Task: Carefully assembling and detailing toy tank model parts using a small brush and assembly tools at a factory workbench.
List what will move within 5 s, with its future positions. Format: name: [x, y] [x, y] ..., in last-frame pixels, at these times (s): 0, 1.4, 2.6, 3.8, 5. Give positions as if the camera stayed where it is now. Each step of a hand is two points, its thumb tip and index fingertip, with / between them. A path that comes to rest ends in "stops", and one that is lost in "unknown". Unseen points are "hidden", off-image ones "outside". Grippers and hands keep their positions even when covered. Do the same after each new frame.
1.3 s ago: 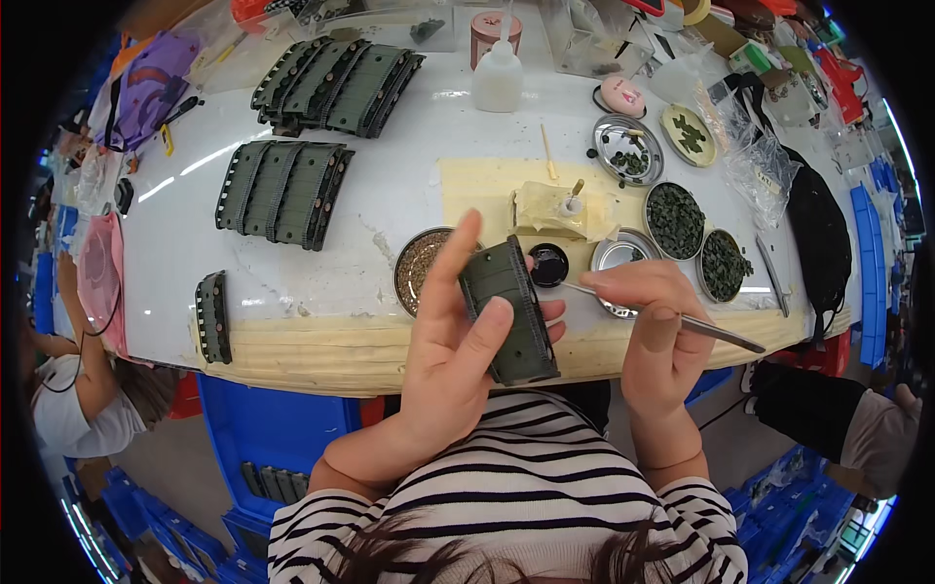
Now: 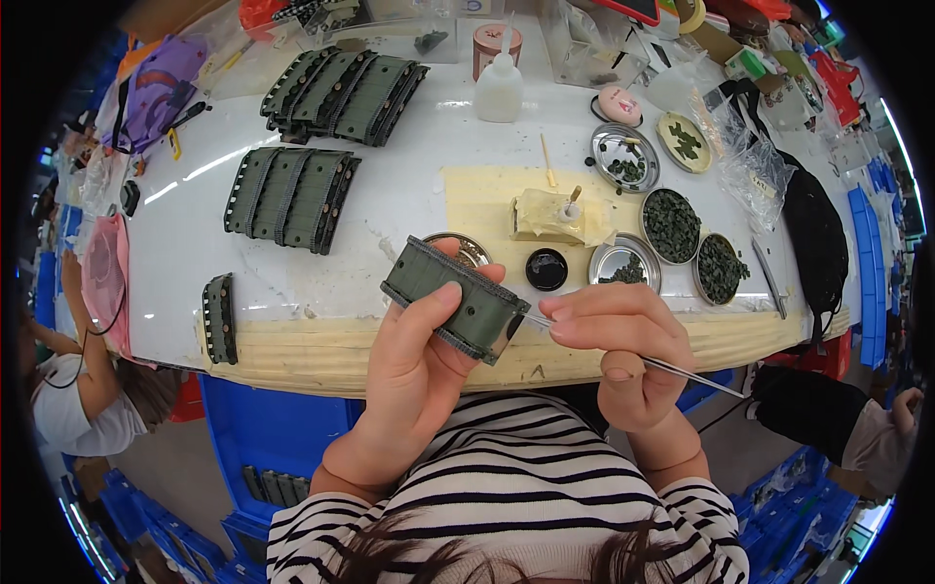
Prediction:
green toy tank hull: [456, 299] [459, 301] [464, 308] [476, 300] [480, 301]
metal tweezers: [637, 356] [617, 368] [599, 400] [621, 386] [629, 390]
left hand: [445, 287]/[449, 245] [450, 286]/[452, 250] [454, 294]/[461, 254] [462, 284]/[479, 244] [459, 293]/[487, 245]
right hand: [581, 355]/[559, 327] [585, 361]/[552, 330] [556, 403]/[542, 362] [557, 398]/[559, 339] [570, 417]/[562, 359]

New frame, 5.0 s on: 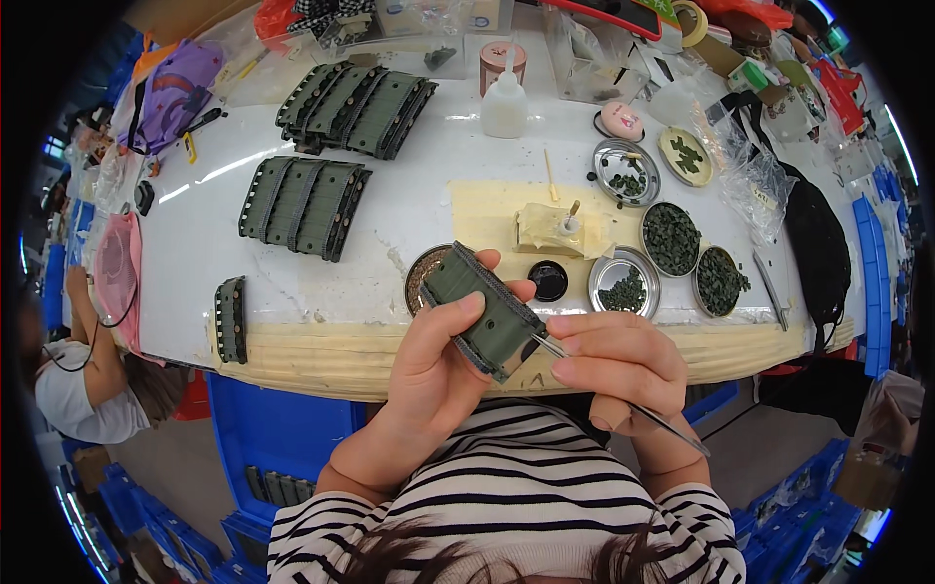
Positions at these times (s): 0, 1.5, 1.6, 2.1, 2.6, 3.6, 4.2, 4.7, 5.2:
green toy tank hull: [482, 310] [453, 263] [457, 259] [466, 260] [475, 282] [471, 287] [463, 295] stops
metal tweezers: [621, 396] [621, 411] [618, 418] [608, 410] [591, 394] [584, 397] [596, 417] stops
left hand: [461, 301]/[490, 257] [381, 240]/[454, 217] [386, 239]/[484, 223] [387, 244]/[474, 226] [399, 259]/[470, 235] [404, 267]/[455, 236] [418, 295]/[447, 200] [422, 300]/[441, 198] [414, 306]/[437, 204]
right hand: [564, 421]/[556, 365] [566, 450]/[567, 374] [555, 452]/[556, 377] [537, 418]/[545, 365] [548, 362]/[537, 345] [543, 372]/[534, 350] [525, 430]/[531, 374] [522, 426]/[525, 376] [533, 404]/[526, 372]

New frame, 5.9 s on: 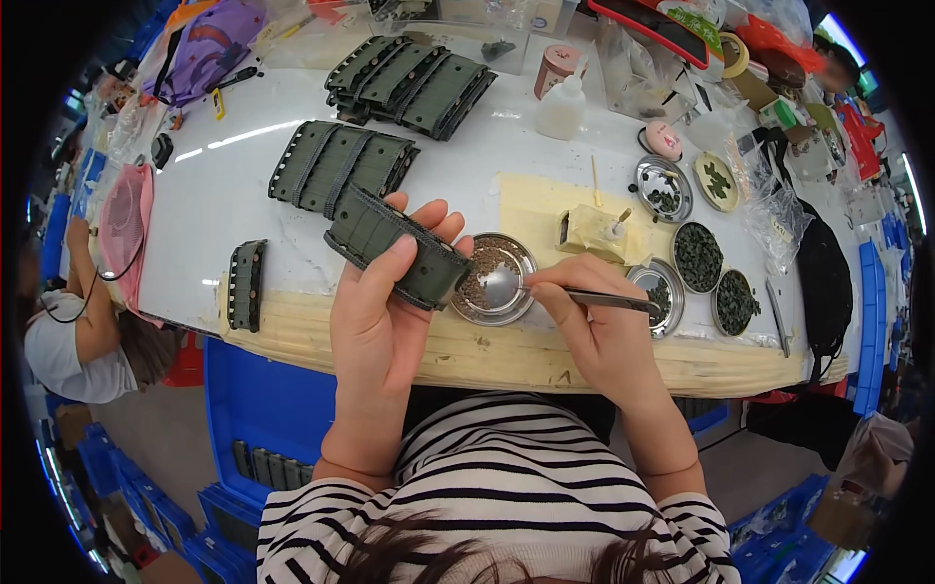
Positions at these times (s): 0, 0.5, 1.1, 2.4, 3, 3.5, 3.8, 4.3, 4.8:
green toy tank hull: [399, 248] [420, 256] [511, 276] [540, 299] [541, 299] [486, 265] [477, 274] [475, 274] [499, 274]
metal tweezers: [587, 296] [573, 294] [645, 332] [643, 347] [645, 347] [661, 315] [654, 312] [651, 314] [654, 367]
left hand: [400, 241]/[397, 199] [418, 248]/[412, 204] [522, 283]/[536, 297] [523, 273]/[541, 308] [525, 271]/[543, 314] [493, 276]/[477, 202] [481, 270]/[473, 223] [459, 259]/[473, 220] [488, 258]/[500, 227]
right hand: [540, 295]/[540, 281] [531, 289]/[533, 273] [579, 318]/[569, 298] [571, 351]/[567, 307] [579, 342]/[573, 305] [626, 294]/[618, 286] [615, 292]/[612, 284] [613, 292]/[611, 283] [607, 358]/[592, 335]

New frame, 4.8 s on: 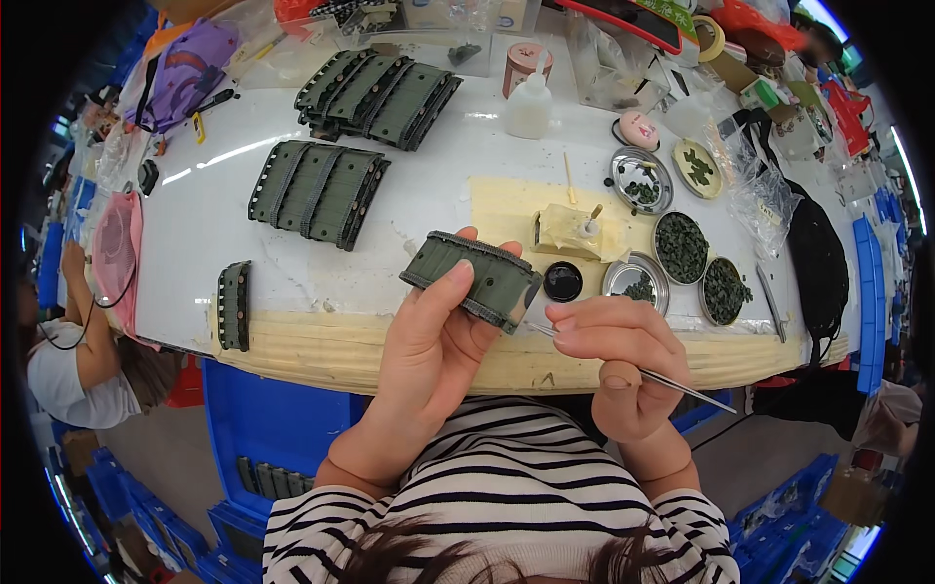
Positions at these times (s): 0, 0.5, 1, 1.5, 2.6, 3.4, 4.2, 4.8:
green toy tank hull: [472, 280] [472, 281] [473, 281] [481, 282] [480, 279] [496, 258] [503, 276] [502, 276]
metal tweezers: [631, 366] [623, 361] [620, 360] [609, 398] [657, 411] [640, 408] [621, 410] [612, 408]
right hand: [583, 360]/[563, 338] [568, 354]/[550, 331] [562, 353]/[545, 330] [548, 387]/[543, 352] [611, 409]/[607, 375] [605, 444]/[586, 365] [558, 418]/[564, 359] [550, 424]/[557, 361]

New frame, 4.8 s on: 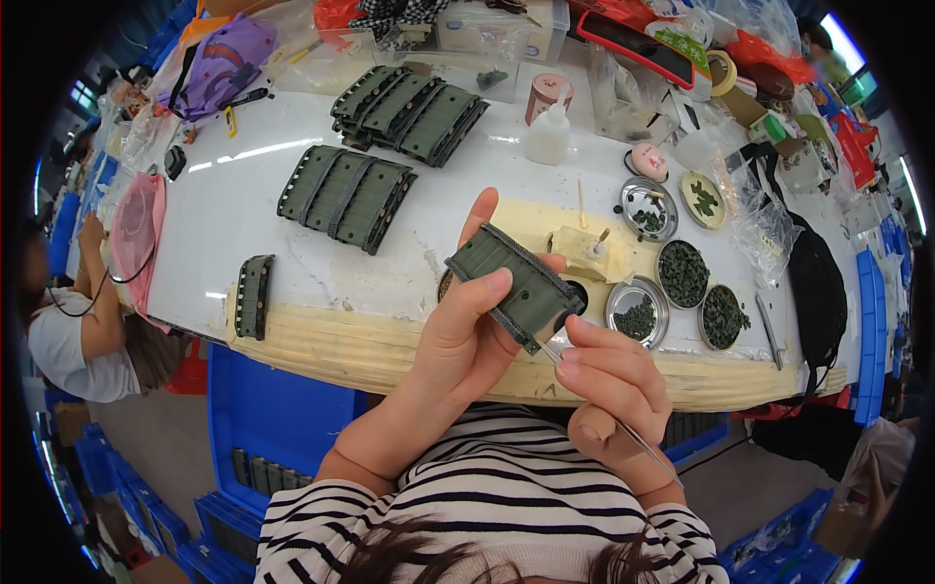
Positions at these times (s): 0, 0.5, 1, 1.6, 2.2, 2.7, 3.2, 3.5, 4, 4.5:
green toy tank hull: [515, 287] [514, 287] [515, 289] [513, 290] [518, 294] [524, 299] [521, 299] [517, 298] [522, 296] [510, 259]
metal tweezers: [609, 410] [609, 409] [613, 410] [609, 409] [614, 406] [636, 394] [630, 403] [622, 402] [633, 392] [634, 400]
right hand: [552, 423]/[561, 364] [555, 419]/[560, 366] [569, 407]/[564, 365] [571, 421]/[556, 372] [572, 391]/[560, 366] [588, 403]/[592, 348] [576, 404]/[582, 351] [568, 392]/[574, 351] [577, 391]/[586, 346] [566, 414]/[583, 346]

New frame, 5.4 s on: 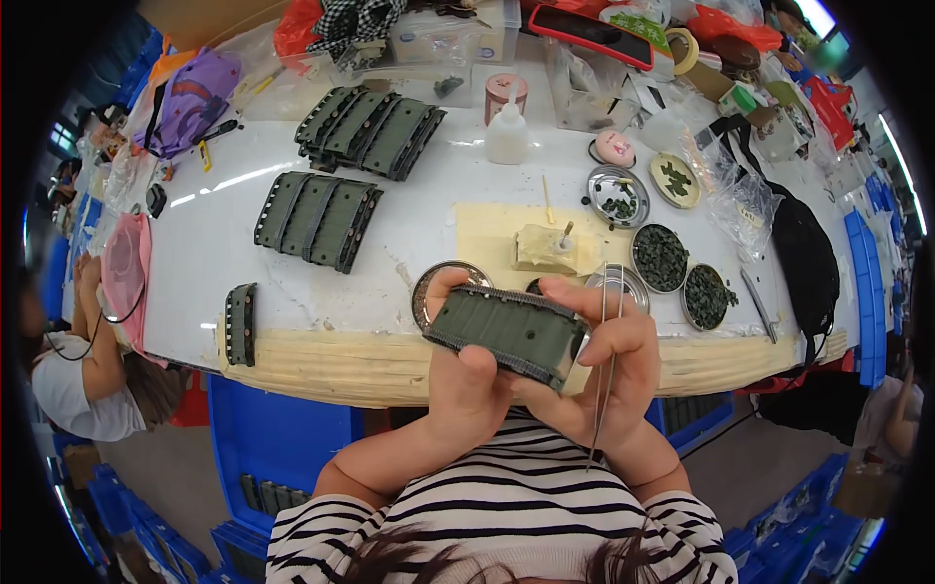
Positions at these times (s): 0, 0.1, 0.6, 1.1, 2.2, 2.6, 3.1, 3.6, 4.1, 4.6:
green toy tank hull: [507, 334] [537, 351] [552, 400] [546, 389] [523, 351] [521, 347] [526, 351] [530, 354] [528, 357] [516, 351]
metal tweezers: [606, 365] [634, 375] [748, 309] [717, 241] [741, 259] [742, 261] [666, 361] [630, 392] [619, 393] [678, 349]
left hand: [437, 360]/[469, 262] [427, 370]/[485, 283] [546, 421]/[571, 381] [542, 405]/[564, 365] [531, 370]/[531, 318] [528, 365]/[528, 317] [531, 372]/[530, 319] [533, 373]/[535, 328] [533, 376]/[534, 325] [522, 369]/[523, 318]
right hand: [512, 383]/[581, 350] [541, 402]/[609, 357] [733, 260]/[722, 239] [694, 252]/[697, 246] [694, 245]/[701, 249] [694, 245]/[692, 231] [588, 334]/[594, 317] [583, 337]/[585, 311] [587, 350]/[578, 315] [627, 311]/[637, 287]

